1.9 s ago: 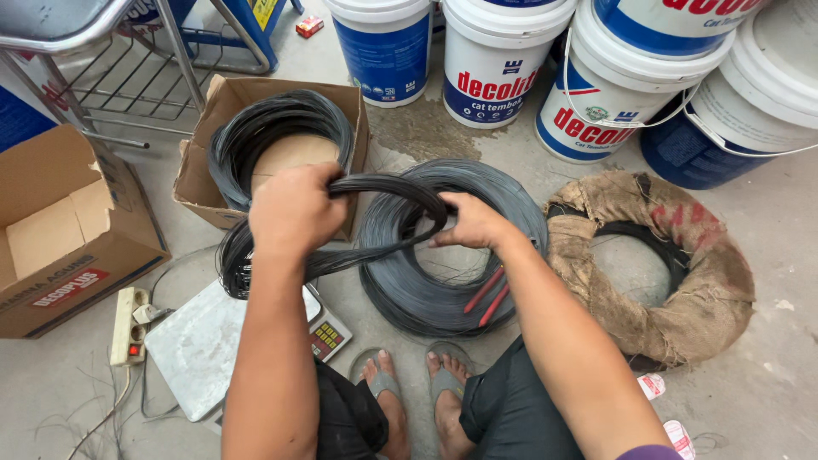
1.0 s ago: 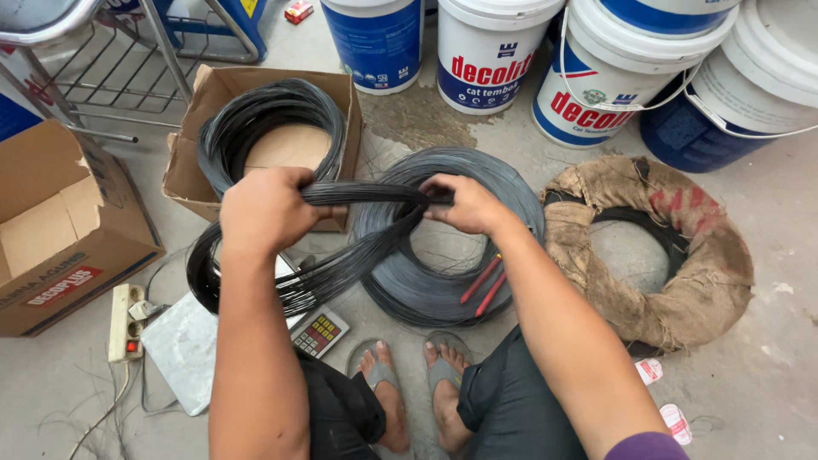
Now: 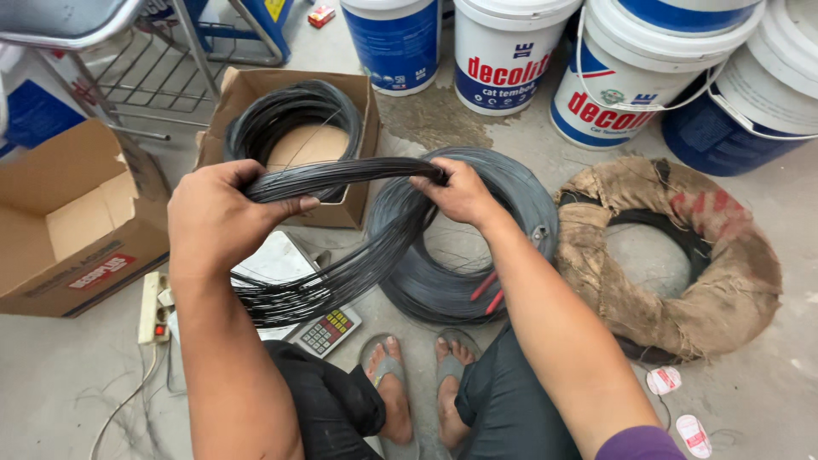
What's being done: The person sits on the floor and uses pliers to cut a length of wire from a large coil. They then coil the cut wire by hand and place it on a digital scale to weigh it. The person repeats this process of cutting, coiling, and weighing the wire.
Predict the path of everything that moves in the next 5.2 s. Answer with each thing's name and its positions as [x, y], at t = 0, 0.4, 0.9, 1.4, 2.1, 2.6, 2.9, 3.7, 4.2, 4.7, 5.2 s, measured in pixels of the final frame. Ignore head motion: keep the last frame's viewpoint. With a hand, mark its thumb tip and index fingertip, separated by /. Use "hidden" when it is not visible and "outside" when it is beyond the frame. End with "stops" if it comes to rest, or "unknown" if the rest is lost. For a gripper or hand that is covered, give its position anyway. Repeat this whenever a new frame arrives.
small black wire coil: [326, 240] [267, 273] [210, 313] [133, 320] [170, 298] [217, 303] [237, 315] [266, 319] [265, 318] [263, 320] [256, 324]
left hand: [311, 205]/[274, 196] [240, 245]/[200, 244] [124, 306]/[89, 315] outside [26, 351]/[51, 374] [109, 351]/[115, 369] [130, 356]/[138, 370] [197, 361]/[184, 363] [206, 363]/[183, 371] [210, 368]/[204, 390] [209, 386]/[209, 395]
right hand: [410, 181]/[420, 182] [351, 189]/[359, 193] [289, 236]/[296, 214] [247, 243]/[242, 227] [248, 202]/[249, 195] [264, 215]/[270, 212] [282, 242]/[287, 233] [304, 270]/[305, 245] [307, 268]/[307, 240] [307, 271]/[316, 251] [299, 277]/[310, 256]

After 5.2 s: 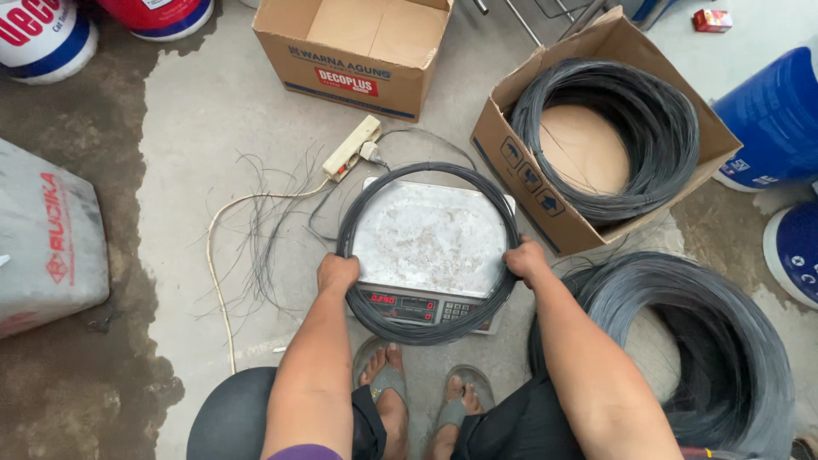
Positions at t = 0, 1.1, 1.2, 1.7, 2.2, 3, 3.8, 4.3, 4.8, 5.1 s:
left hand: [350, 260]/[338, 261] [353, 255]/[338, 264] [356, 253]/[343, 262] [340, 249]/[327, 262] [365, 241]/[349, 237] [374, 246]/[342, 241] [366, 254]/[341, 248] [370, 249]/[339, 244] stops
right hand: [507, 260]/[523, 248] [500, 255]/[508, 245] [502, 256]/[512, 247] [500, 258]/[509, 248] [517, 252]/[532, 243] [512, 237]/[542, 239] [511, 251]/[534, 244] [511, 246]/[534, 245] stops

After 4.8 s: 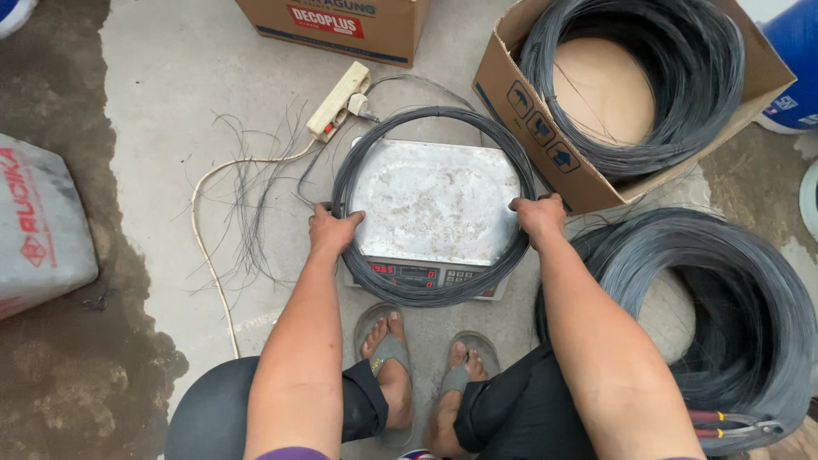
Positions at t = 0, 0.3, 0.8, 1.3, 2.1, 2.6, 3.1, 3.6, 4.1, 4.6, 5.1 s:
small black wire coil: [433, 206] [434, 206] [434, 208] [440, 195] [690, 359] outside outside outside [801, 449] [809, 445] [799, 432]
left hand: [363, 213]/[328, 209] [362, 212]/[328, 206] [349, 217]/[331, 209] [348, 178]/[341, 176] [809, 324]/[745, 297] outside outside outside outside outside outside
right hand: [514, 207]/[541, 203] [513, 205]/[541, 201] [527, 215]/[538, 211] [544, 200]/[559, 195] [789, 286]/outside outside outside outside outside outside outside

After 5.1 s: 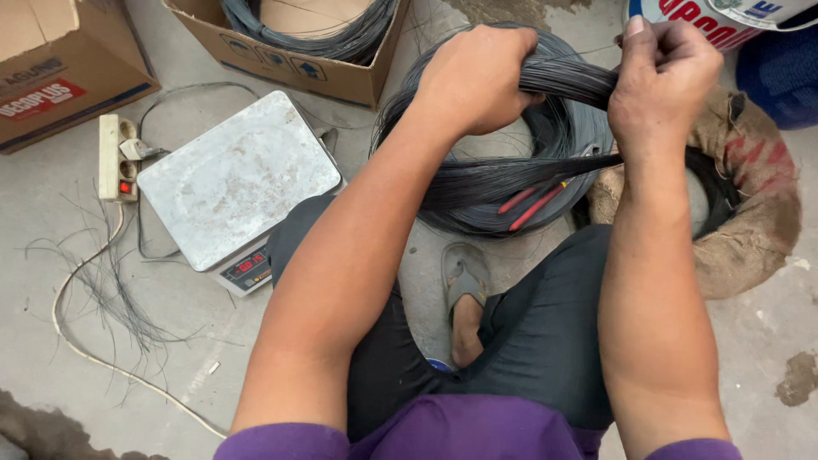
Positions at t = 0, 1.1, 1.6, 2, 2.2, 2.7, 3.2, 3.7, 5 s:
small black wire coil: [511, 134] [513, 130] [508, 133] [514, 141] [521, 141] [537, 151] [554, 147] [547, 145] [577, 135]
left hand: [539, 97]/[519, 69] [552, 87]/[531, 58] [525, 88]/[508, 62] [516, 107]/[511, 75] [508, 110]/[505, 77] [564, 113]/[532, 111] [531, 122]/[518, 98] [499, 101]/[486, 88] [562, 69]/[544, 82]
right hand: [637, 20]/[630, 52] [605, 29]/[616, 36] [543, 93]/[577, 44] [554, 109]/[569, 47] [578, 112]/[597, 36] [633, 45]/outside [538, 122]/[545, 63] [538, 106]/[546, 72] [538, 120]/[557, 54]

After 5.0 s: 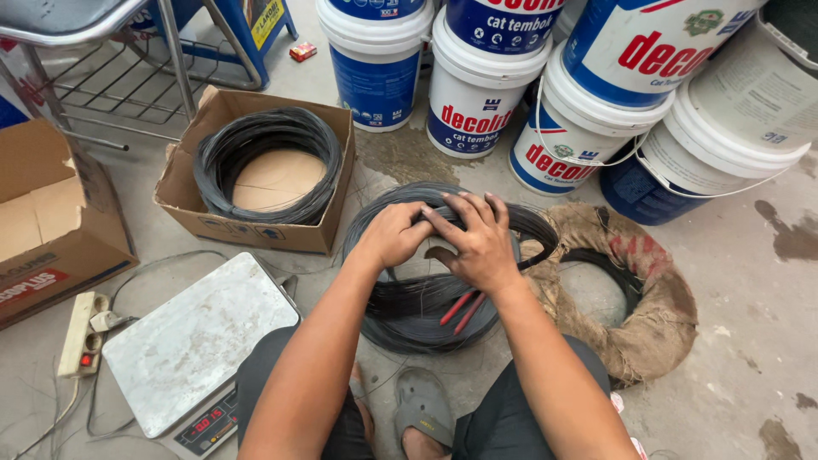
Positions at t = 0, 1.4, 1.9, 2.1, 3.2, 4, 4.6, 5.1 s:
small black wire coil: [458, 259] [452, 255] [450, 264] [446, 269] [416, 268] [371, 248] [404, 260] [427, 258]
left hand: [434, 220]/[429, 228] [462, 213]/[468, 199] [471, 237]/[482, 224] [465, 250]/[466, 229] [440, 252]/[438, 245] [394, 215]/[387, 215] [430, 245]/[418, 213] [436, 248]/[431, 232]
right hand: [431, 253]/[425, 213] [484, 219]/[490, 215] [476, 200]/[479, 193] [468, 211]/[473, 204] [455, 199]/[464, 207] [420, 239]/[412, 242] [432, 216]/[433, 208] [460, 245]/[452, 233]

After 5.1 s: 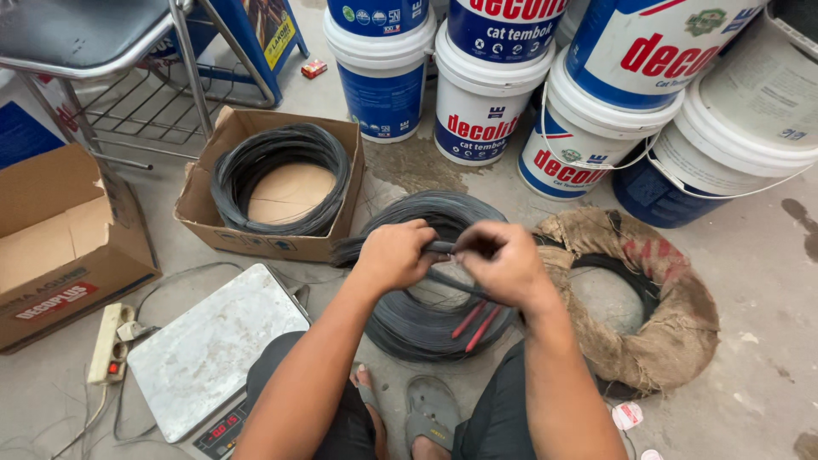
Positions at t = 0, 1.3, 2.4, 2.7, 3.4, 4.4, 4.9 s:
small black wire coil: [428, 270] [421, 295] [417, 292] [422, 291] [439, 285] [442, 289] [443, 281]
left hand: [438, 260]/[433, 244] [438, 259]/[437, 232] [438, 255]/[418, 242] [443, 253]/[443, 218] [448, 237]/[446, 229] [460, 255]/[463, 224] [441, 239]/[445, 230]
right hand: [459, 257]/[451, 245] [450, 213]/[452, 209] [439, 220]/[442, 215] [442, 226]/[446, 212] [438, 274]/[442, 260] [463, 226]/[461, 217] [453, 237]/[439, 225]

